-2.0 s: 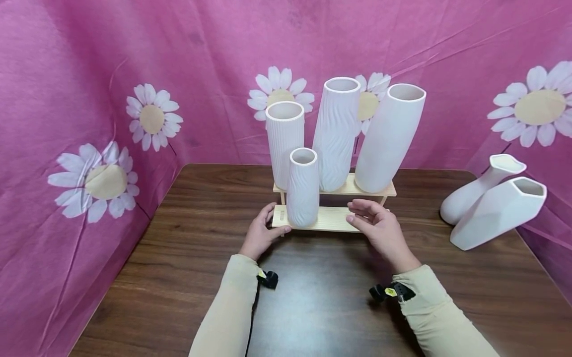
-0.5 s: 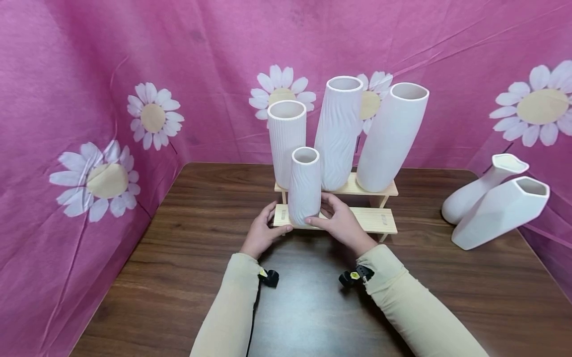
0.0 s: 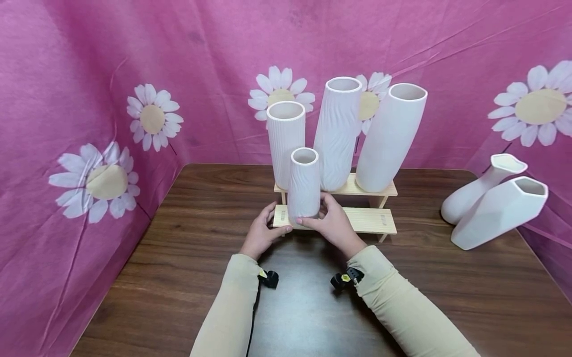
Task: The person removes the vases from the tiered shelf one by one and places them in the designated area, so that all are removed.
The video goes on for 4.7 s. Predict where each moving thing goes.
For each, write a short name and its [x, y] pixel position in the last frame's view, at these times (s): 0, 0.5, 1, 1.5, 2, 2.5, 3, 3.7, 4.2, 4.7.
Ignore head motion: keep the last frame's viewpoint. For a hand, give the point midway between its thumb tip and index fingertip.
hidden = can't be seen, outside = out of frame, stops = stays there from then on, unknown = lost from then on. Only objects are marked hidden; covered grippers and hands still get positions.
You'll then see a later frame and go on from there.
short wavy-textured white vase: [304, 188] [304, 189] [314, 195] [333, 201] [361, 203] [383, 205] [402, 211] [429, 219] [448, 224] [461, 231]
right hand: [310, 208] [312, 209] [319, 215] [336, 220] [359, 225] [379, 226] [397, 231] [420, 241] [435, 246] [449, 252]

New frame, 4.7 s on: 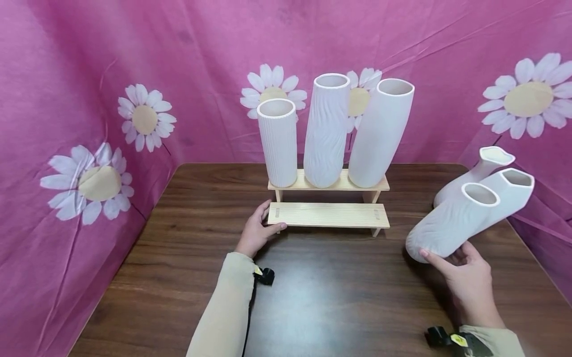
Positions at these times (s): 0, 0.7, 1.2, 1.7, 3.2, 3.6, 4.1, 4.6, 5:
short wavy-textured white vase: [451, 223] [469, 233] [483, 240] [498, 242] [511, 241] stops
right hand: [440, 244] [458, 254] [472, 262] [484, 263] [495, 259] [494, 257] [495, 256] [496, 258] [504, 267]

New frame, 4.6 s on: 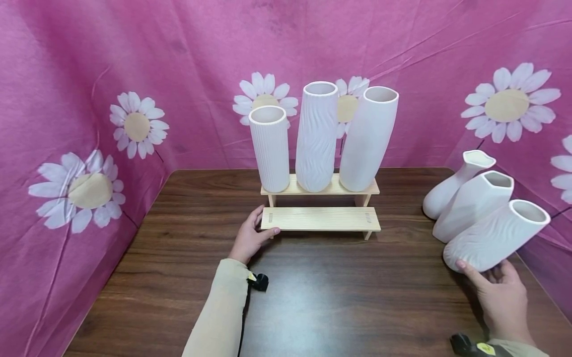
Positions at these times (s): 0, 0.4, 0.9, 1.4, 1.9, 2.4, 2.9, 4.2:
right hand: [483, 258] [490, 266] [497, 281] [484, 282] [471, 275] [450, 258] [435, 242] [407, 192]

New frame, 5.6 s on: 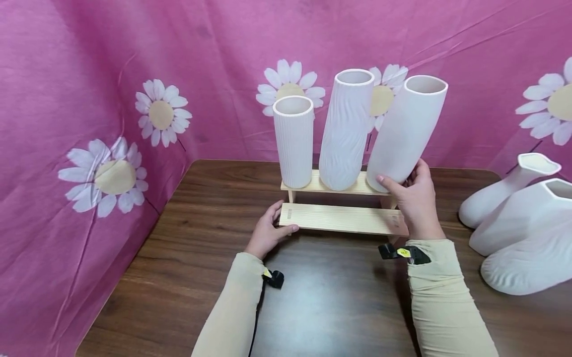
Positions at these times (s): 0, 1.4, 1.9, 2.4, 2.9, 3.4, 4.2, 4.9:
tall smooth white vase: [406, 135] [442, 143] [460, 145] [475, 147] [455, 163] [444, 174] [454, 179] [458, 180]
right hand: [402, 164] [427, 175] [440, 178] [452, 176] [446, 187] [443, 196] [451, 200] [452, 202]

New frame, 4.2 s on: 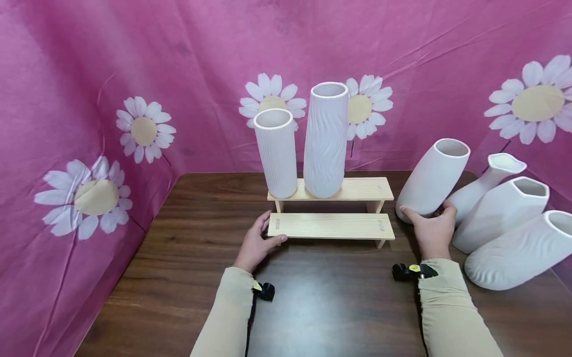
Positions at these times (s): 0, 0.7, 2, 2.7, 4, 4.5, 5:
right hand: [432, 201] [433, 203] [433, 220] [433, 210] [369, 196] [351, 186] [338, 177]

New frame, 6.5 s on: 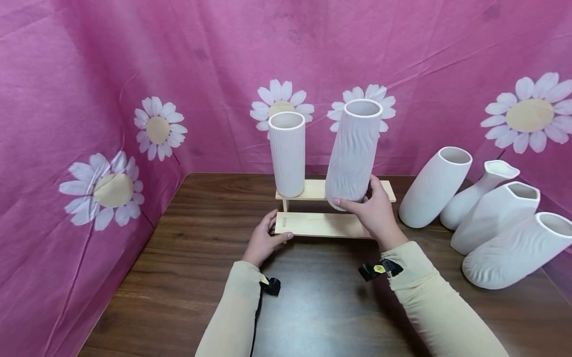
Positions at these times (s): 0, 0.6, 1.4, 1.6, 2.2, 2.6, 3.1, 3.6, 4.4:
tall wavy-textured white vase: [353, 156] [371, 166] [395, 177] [405, 179] [424, 185] [429, 194] [443, 199] [447, 210] [447, 213]
right hand: [353, 186] [366, 197] [387, 209] [395, 212] [413, 218] [420, 224] [430, 230] [434, 237] [438, 239]

